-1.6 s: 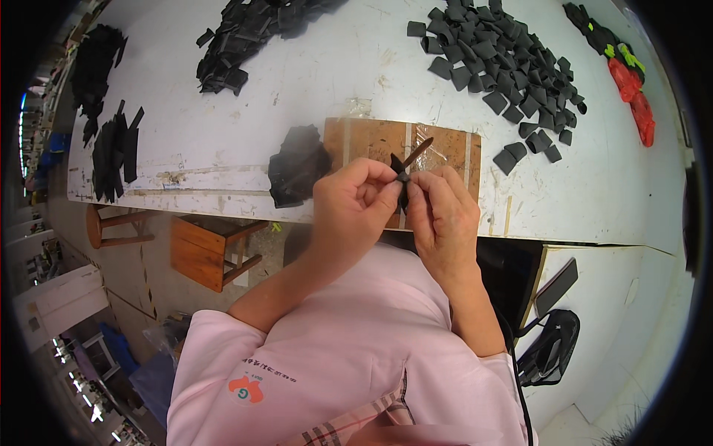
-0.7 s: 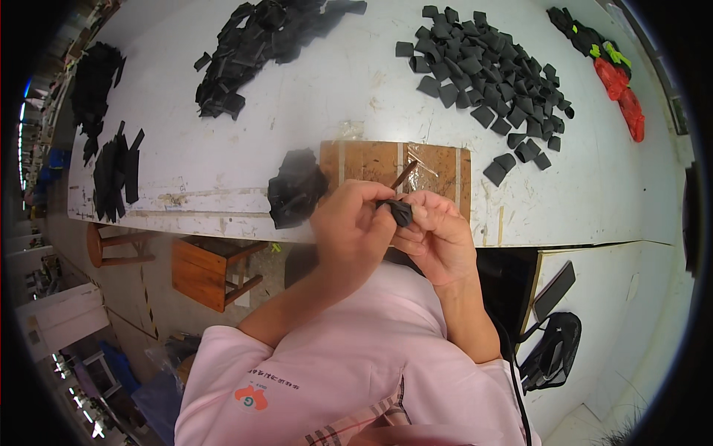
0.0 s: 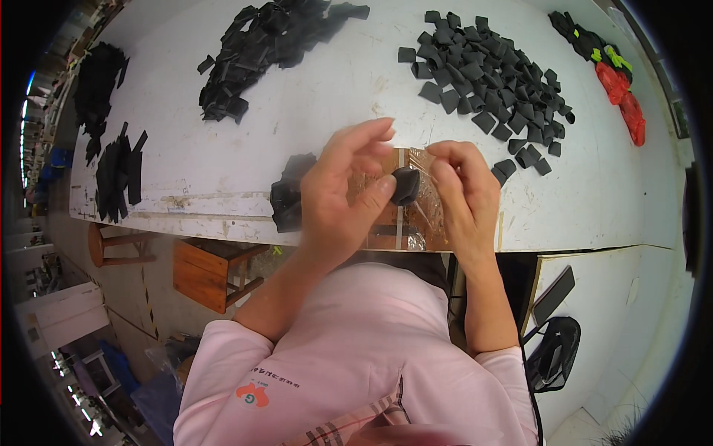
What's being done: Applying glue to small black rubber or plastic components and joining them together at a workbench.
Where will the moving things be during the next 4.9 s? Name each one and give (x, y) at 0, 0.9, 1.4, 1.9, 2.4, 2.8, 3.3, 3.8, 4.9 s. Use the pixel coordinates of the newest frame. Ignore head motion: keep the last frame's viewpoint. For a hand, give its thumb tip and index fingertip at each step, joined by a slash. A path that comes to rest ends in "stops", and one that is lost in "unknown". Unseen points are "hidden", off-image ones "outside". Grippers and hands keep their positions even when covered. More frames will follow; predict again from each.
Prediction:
small black fabric sleeve: hidden hidden hidden (278, 161) (383, 220) (424, 219) (409, 215) (408, 200) (410, 183)
left hand: (389, 171)/(384, 129) (386, 175)/(389, 161) (336, 193)/(328, 181) (279, 161)/(265, 157) (365, 200)/(363, 199) (400, 215)/(406, 209) (402, 212)/(400, 209) (395, 197)/(394, 188) (406, 177)/(409, 153)
right hand: (423, 173)/(427, 167) (412, 188)/(418, 179) (483, 143)/(464, 142) (436, 196)/(424, 204) (393, 211)/(394, 206) (432, 195)/(419, 202) (419, 202)/(424, 195) (414, 204)/(418, 198) (415, 194)/(436, 164)

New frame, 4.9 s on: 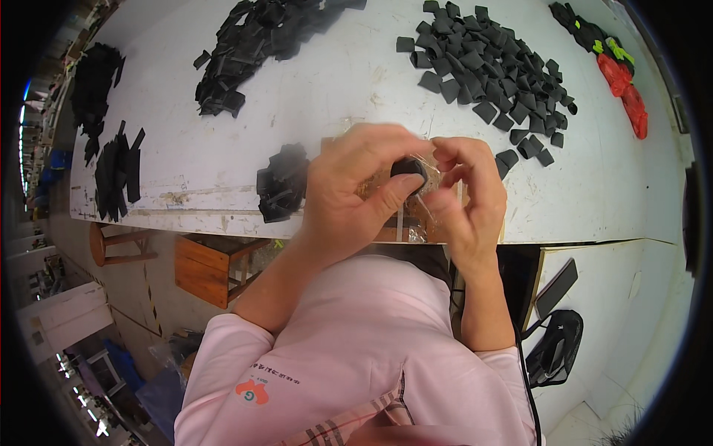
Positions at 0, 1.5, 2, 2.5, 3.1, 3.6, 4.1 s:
small black fabric sleeve: hidden hidden (364, 187) (409, 199) (398, 165) (409, 178) (397, 175)
left hand: (405, 168)/(408, 143) (304, 170)/(298, 164) (339, 184)/(341, 182) (392, 202)/(395, 185) (368, 158)/(386, 143) (411, 175)/(416, 151) (360, 171)/(366, 157)
right hand: (414, 185)/(436, 154) (402, 207)/(394, 213) (371, 218)/(379, 207) (418, 202)/(419, 193) (421, 145)/(411, 168) (402, 201)/(426, 160) (416, 181)/(420, 169)

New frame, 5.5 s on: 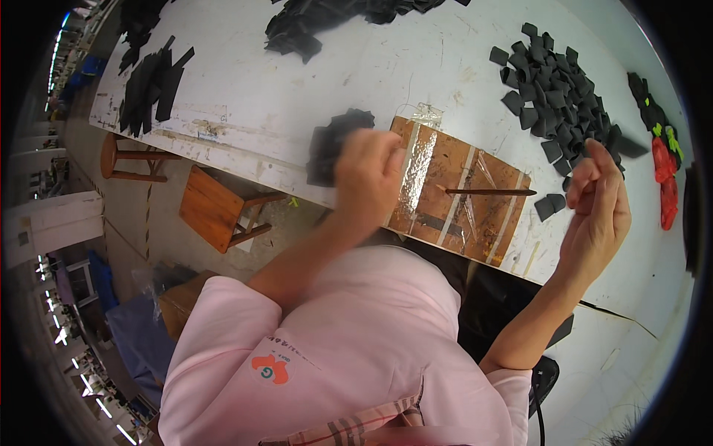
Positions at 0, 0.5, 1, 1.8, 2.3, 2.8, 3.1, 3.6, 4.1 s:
small black fabric sleeve: hidden (410, 161) (477, 227) (466, 214) (469, 208) (464, 213) (475, 213) (470, 217) (489, 200)
left hand: (399, 152)/(396, 142) (396, 170)/(401, 163) (467, 224)/(469, 217) (451, 214)/(453, 213) (452, 211)/(453, 210) (451, 209)/(452, 205) (464, 211)/(469, 205) (455, 210)/(463, 192) (466, 173)/(486, 162)
right hand: (588, 177)/(571, 171) (460, 211)/(450, 206) (488, 210)/(476, 212) (481, 211)/(492, 199) (472, 220)/(479, 214) (473, 219)/(476, 218) (474, 220)/(486, 209) (491, 221)/(482, 222) (513, 174)/(499, 195)

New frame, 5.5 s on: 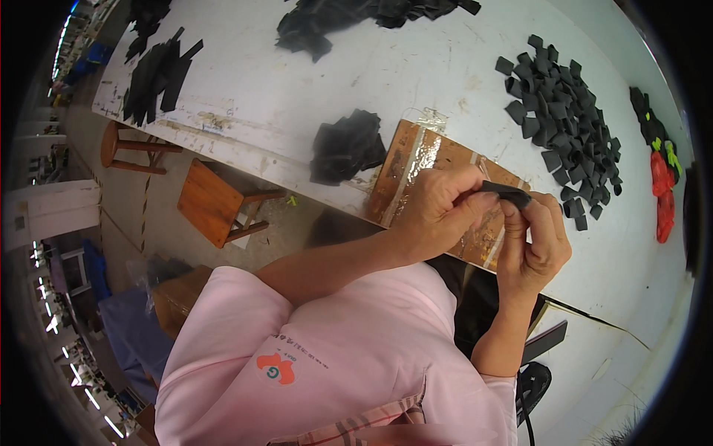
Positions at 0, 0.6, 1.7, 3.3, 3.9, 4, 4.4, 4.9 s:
small black fabric sleeve: hidden hidden (454, 212) (499, 198) (495, 188) (494, 194) (505, 193) (521, 195)
left hand: (493, 195)/(488, 200) (320, 138)/(310, 134) (443, 194)/(445, 199) (482, 180)/(496, 160) (474, 167)/(484, 160) (479, 180)/(486, 166) (517, 201)/(524, 187) (503, 193)/(508, 184)
right hand: (509, 200)/(516, 201) (553, 208)/(533, 203) (457, 239)/(467, 224) (516, 192)/(506, 195) (500, 208)/(516, 203) (501, 207)/(514, 204) (503, 211)/(516, 201) (514, 201)/(522, 197)

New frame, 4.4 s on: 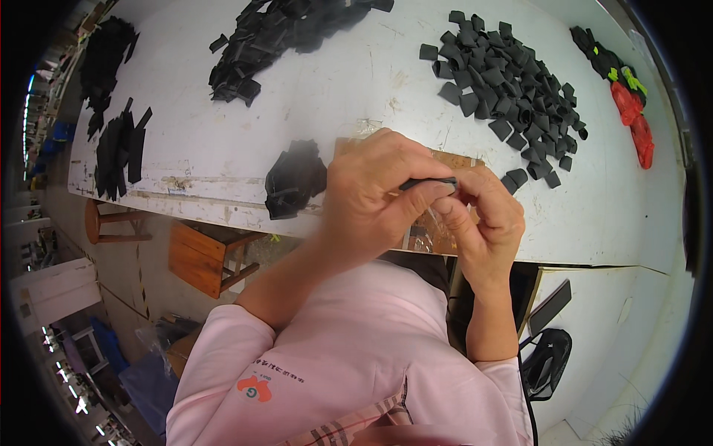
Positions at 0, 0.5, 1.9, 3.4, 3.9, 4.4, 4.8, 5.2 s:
small black fabric sleeve: (430, 183) (451, 179) hidden hidden hidden hidden hidden hidden
small black fabric sleeve: hidden hidden (419, 208) (426, 181) (437, 184) (417, 180) (424, 186) (433, 182)
left hand: (442, 187)/(444, 171) (432, 182)/(433, 172) (404, 214)/(404, 198) (401, 176)/(412, 158) (437, 192)/(443, 153) (386, 167)/(396, 161) (427, 184)/(435, 168) (421, 181)/(428, 172)
right hand: (437, 200)/(448, 186) (448, 186)/(453, 180) (427, 215)/(431, 204) (444, 165)/(435, 188) (445, 193)/(460, 172) (428, 197)/(440, 181) (434, 198)/(440, 183) (437, 191)/(441, 180)

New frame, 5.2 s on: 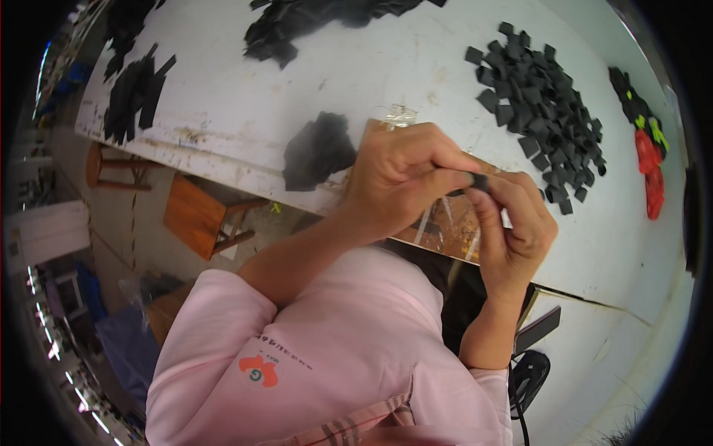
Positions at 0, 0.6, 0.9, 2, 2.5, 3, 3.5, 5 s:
small black fabric sleeve: hidden hidden (385, 162) (459, 225) (455, 223) (447, 211) (447, 210) (457, 183)
left hand: (465, 178)/(475, 171) (316, 137)/(307, 134) (366, 151)/(363, 148) (445, 209)/(447, 208) (439, 208)/(440, 209) (440, 210)/(441, 204) (435, 210)/(444, 197) (429, 160)/(436, 159)
right hand: (476, 191)/(482, 182) (500, 188)/(485, 187) (420, 217)/(435, 199) (470, 202)/(457, 205) (469, 200)/(455, 203) (443, 218)/(458, 206) (463, 210)/(459, 215) (464, 194)/(477, 183)

